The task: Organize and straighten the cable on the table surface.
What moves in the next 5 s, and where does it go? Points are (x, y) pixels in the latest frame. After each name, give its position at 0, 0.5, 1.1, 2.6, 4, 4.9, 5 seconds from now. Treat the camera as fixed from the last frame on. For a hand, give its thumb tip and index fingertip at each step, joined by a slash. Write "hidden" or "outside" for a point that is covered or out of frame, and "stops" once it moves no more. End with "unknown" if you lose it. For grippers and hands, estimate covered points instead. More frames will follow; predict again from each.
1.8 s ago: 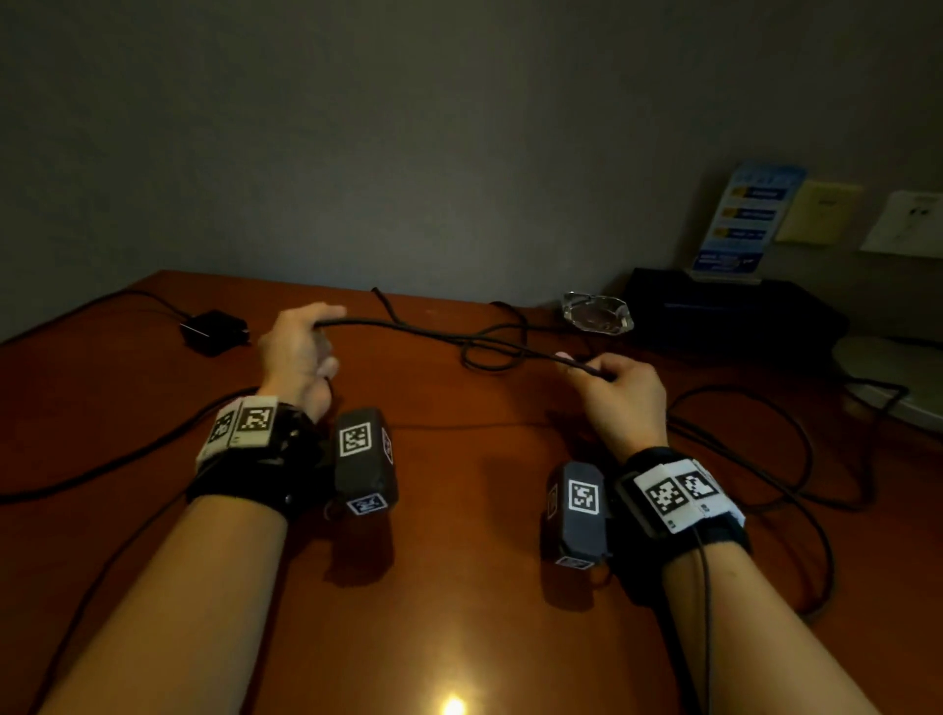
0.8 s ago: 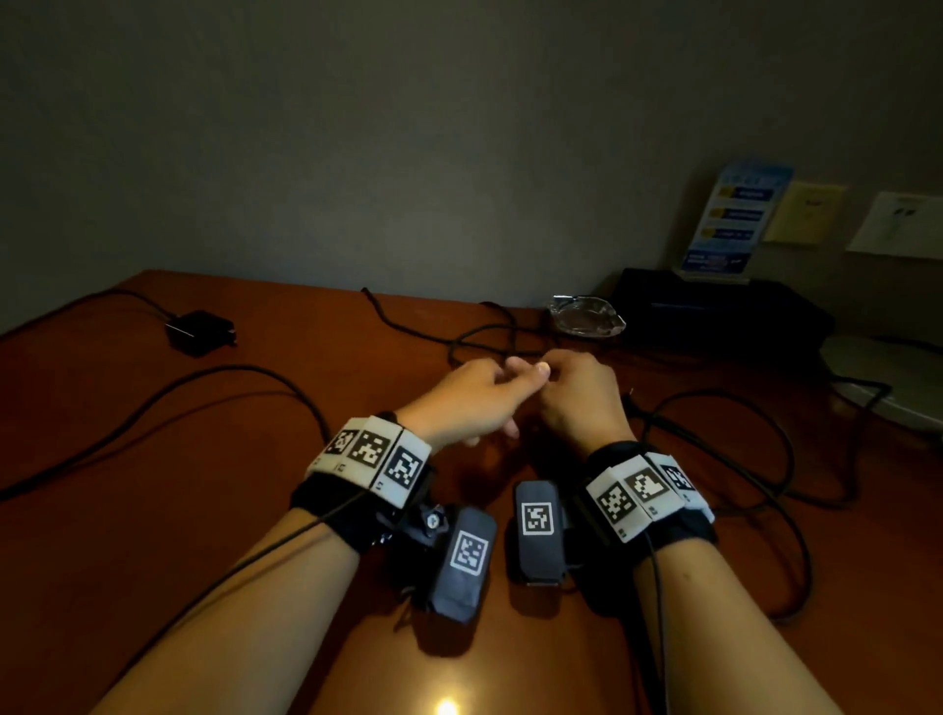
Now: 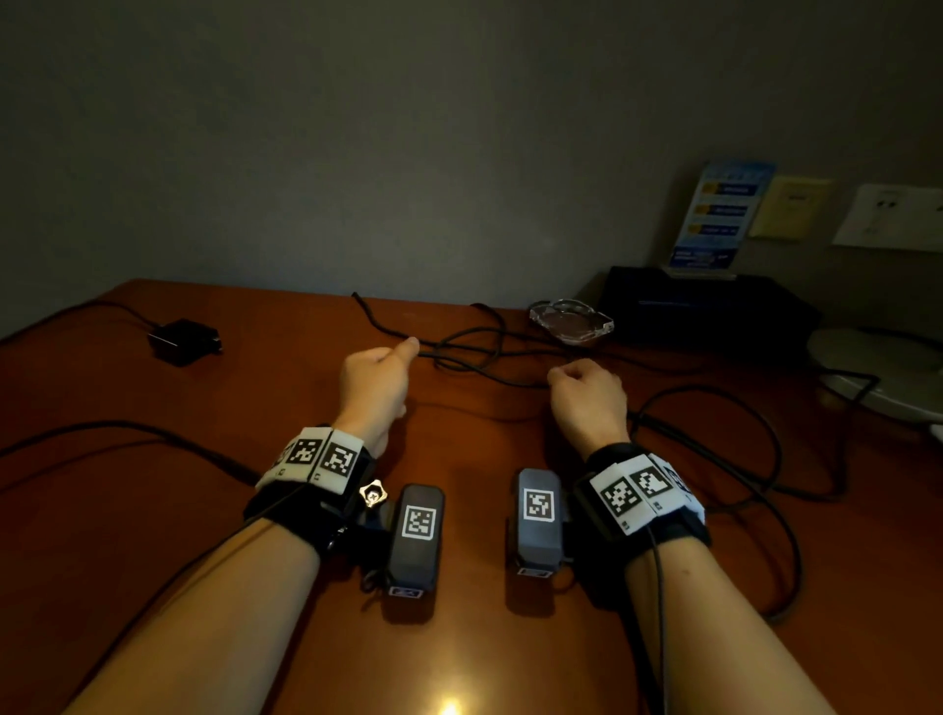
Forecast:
long black cable: (471, 367) (479, 376) (435, 362) (457, 388) (487, 355) (457, 363) (471, 363)
left hand: (415, 339)/(404, 366) (442, 356)/(421, 376) (331, 337)/(329, 364) (427, 338)/(442, 363) (490, 378)/(497, 343) (405, 357)/(390, 339) (440, 355)/(436, 336)
right hand: (556, 368)/(549, 372) (549, 365)/(545, 347) (506, 383)/(510, 402) (476, 379)/(483, 408) (500, 352)/(490, 366) (522, 352)/(518, 363) (506, 356)/(505, 364)

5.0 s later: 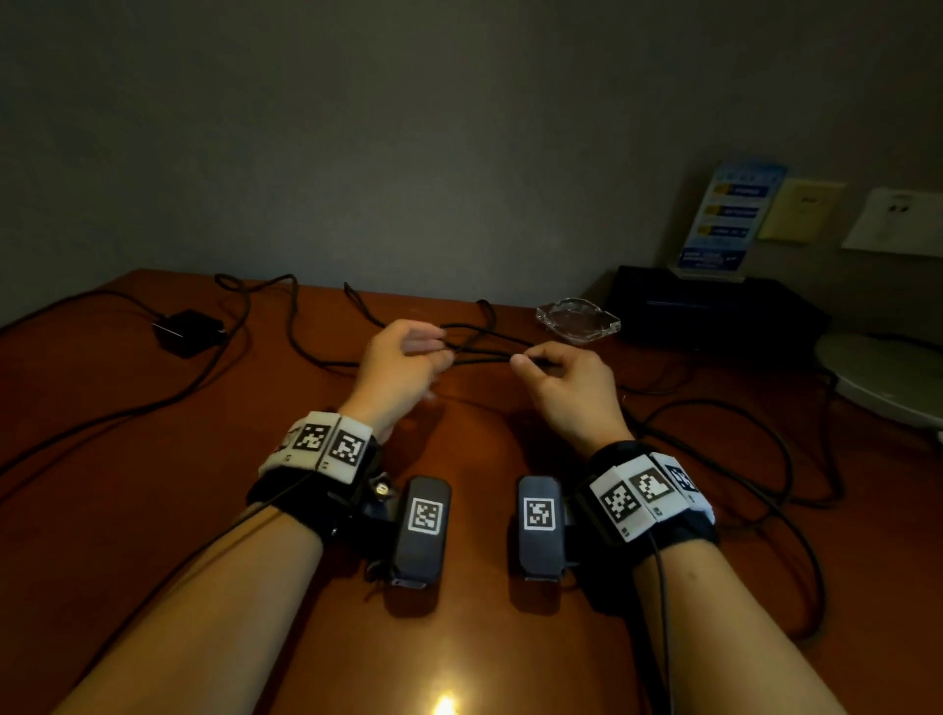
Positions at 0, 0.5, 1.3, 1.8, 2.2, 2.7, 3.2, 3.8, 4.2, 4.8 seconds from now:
long black cable: (479, 360) (506, 358) (479, 348) (512, 364) (481, 320) (487, 348) (517, 347) (459, 304) (517, 310) (489, 311)
left hand: (448, 351)/(445, 333) (495, 335)/(470, 360) (421, 327)/(412, 338) (496, 340)/(486, 377) (430, 298)/(423, 334) (427, 334)/(428, 315) (491, 323)/(480, 358) (394, 319)/(395, 315) (510, 339)/(517, 319) (420, 291)/(410, 338)
right hand: (515, 353)/(513, 362) (515, 348)/(519, 378) (557, 336)/(582, 340) (493, 358)/(514, 372) (547, 318)/(578, 329) (557, 326)/(582, 324) (503, 338)/(531, 350) (571, 336)/(598, 319) (519, 345)/(511, 336) (595, 320)/(606, 315)

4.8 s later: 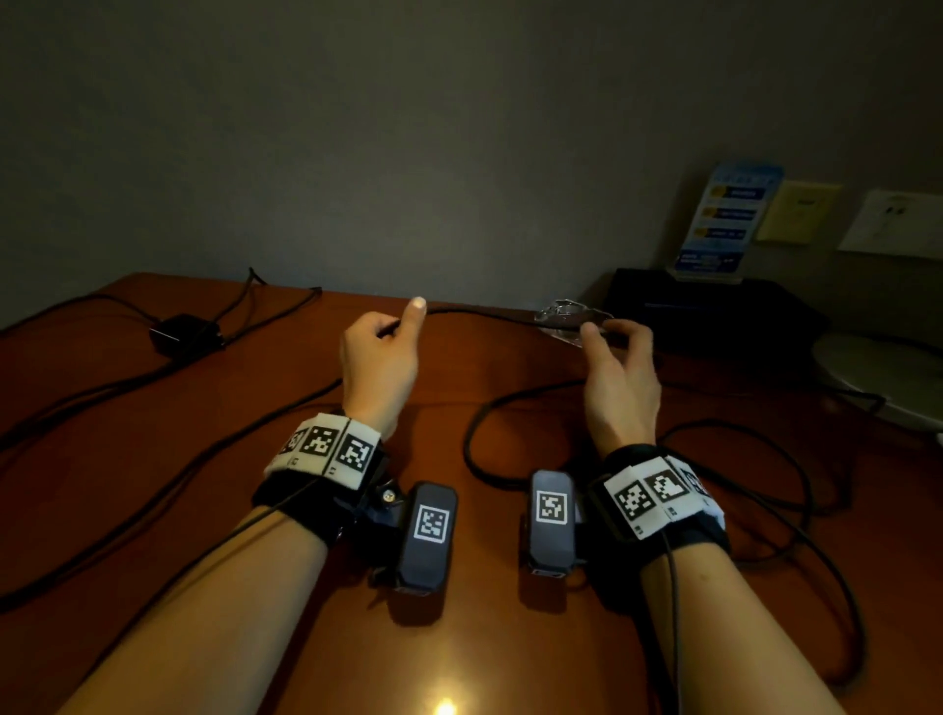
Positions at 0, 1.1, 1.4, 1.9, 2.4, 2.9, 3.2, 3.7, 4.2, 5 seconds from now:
long black cable: (486, 314) (487, 322) (499, 356) (504, 356) (480, 364) (490, 360) (504, 334) (475, 327) (480, 354) (469, 308)
left hand: (418, 294)/(408, 341) (420, 318)/(414, 338) (511, 358)/(513, 323) (475, 349)/(484, 349) (413, 317)/(429, 329) (472, 381)/(498, 344) (482, 345)/(495, 369) (378, 305)/(404, 318) (414, 331)/(425, 303) (382, 288)/(394, 311)
right hand: (593, 323)/(604, 318) (579, 315)/(580, 309) (526, 343)/(525, 337) (536, 350)/(532, 344) (550, 335)/(538, 342) (548, 323)/(541, 326) (550, 329)/(546, 335) (551, 375)/(544, 376) (544, 360)/(539, 365) (560, 353)/(559, 382)

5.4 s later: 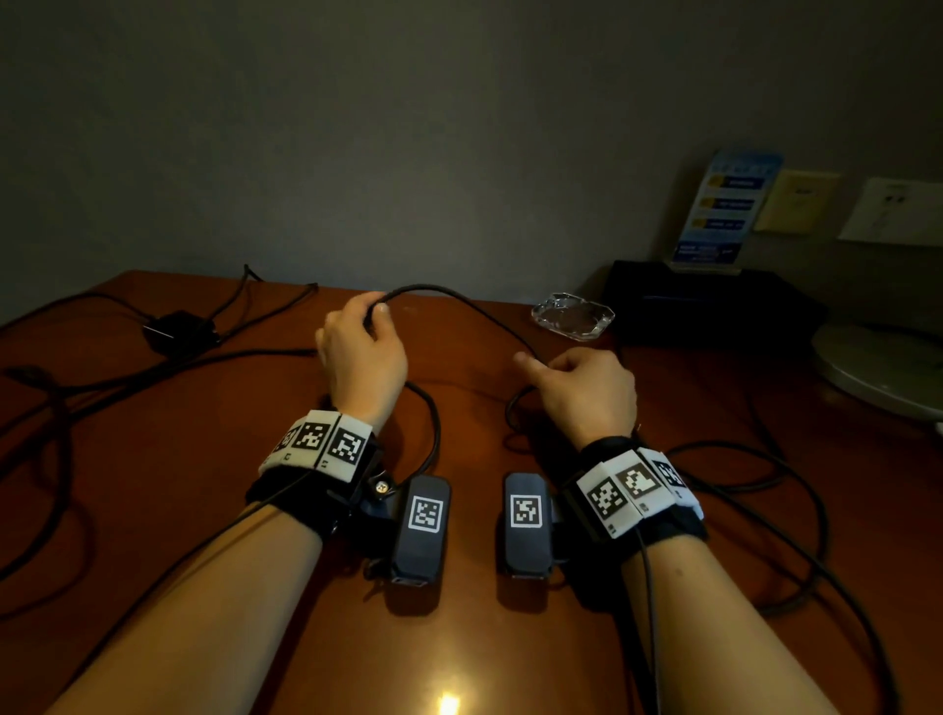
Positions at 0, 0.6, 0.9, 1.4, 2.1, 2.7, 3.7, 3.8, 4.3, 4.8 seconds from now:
long black cable: (460, 298) (481, 352) (485, 341) (482, 327) (467, 330) (488, 351) (436, 312) (440, 326) (467, 357) (456, 321)
left hand: (380, 303)/(382, 291) (524, 409)/(509, 347) (440, 386)/(485, 360) (453, 343)/(457, 357) (369, 369)/(411, 356) (465, 349)/(451, 314) (334, 288)/(340, 306) (341, 318)/(347, 298) (501, 340)/(497, 356) (404, 280)/(387, 327)
right hand: (521, 343)/(542, 375) (512, 344)/(504, 341) (517, 328)/(516, 328) (541, 321)/(543, 338) (574, 325)/(569, 342) (527, 341)/(533, 358) (536, 326)/(541, 326) (531, 328)/(537, 326) (496, 348)/(496, 347) (516, 336)/(512, 338)

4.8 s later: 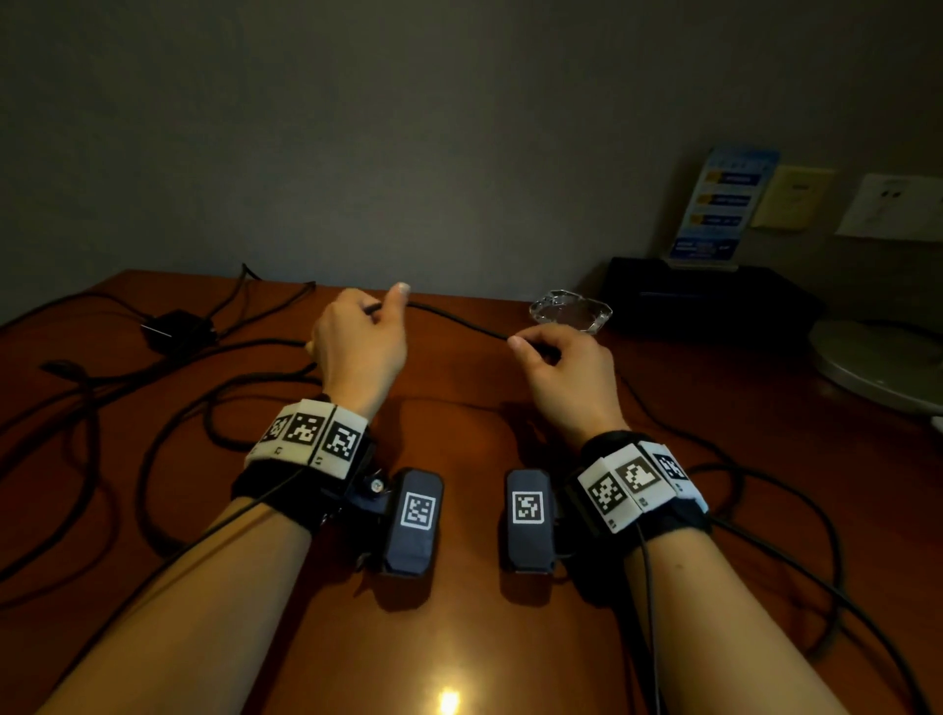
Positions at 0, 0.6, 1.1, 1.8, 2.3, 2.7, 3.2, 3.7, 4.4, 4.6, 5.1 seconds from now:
long black cable: (454, 318) (460, 355) (453, 304) (489, 348) (471, 298) (510, 337) (494, 359) (457, 302) (424, 264) (426, 296) (488, 396)
left hand: (401, 278)/(385, 324) (493, 334)/(486, 339) (387, 275)/(386, 309) (490, 344)/(488, 368) (407, 320)/(420, 337) (506, 355)/(509, 306) (528, 361)/(507, 373) (374, 280)/(355, 320) (520, 348)/(527, 290) (532, 368)/(540, 340) (460, 379)/(461, 395)
right hand: (514, 333)/(510, 335) (485, 345)/(484, 345) (525, 326)/(520, 321) (504, 346)/(497, 337) (556, 324)/(559, 321) (545, 334)/(540, 336) (512, 337)/(533, 351) (550, 331)/(551, 344) (500, 356)/(496, 357) (500, 366)/(500, 370) (548, 377)/(540, 361)

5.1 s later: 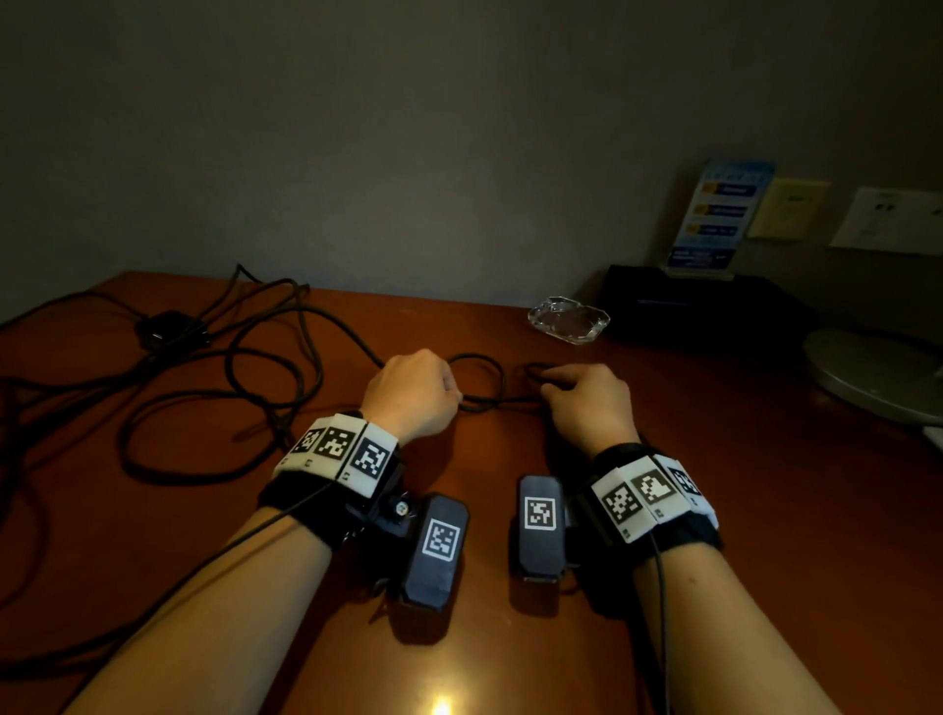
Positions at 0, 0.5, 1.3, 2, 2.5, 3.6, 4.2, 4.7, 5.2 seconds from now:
long black cable: (486, 401) (480, 348) (482, 315) (466, 327) (436, 305) (476, 293) (474, 286) (465, 292) (445, 361)
left hand: (459, 384)/(459, 400) (459, 332)/(454, 352) (411, 364)/(425, 364) (457, 387)/(446, 359) (446, 324)/(421, 283) (404, 282)/(400, 311) (361, 275)/(363, 300) (349, 294)/(351, 320) (390, 362)/(394, 369)
right hand: (546, 383)/(538, 367) (544, 343)/(534, 365) (624, 319)/(606, 321) (596, 325)/(583, 320) (557, 330)/(552, 324) (604, 334)/(603, 325) (619, 314)/(620, 318) (591, 344)/(606, 304) (553, 365)/(537, 330)

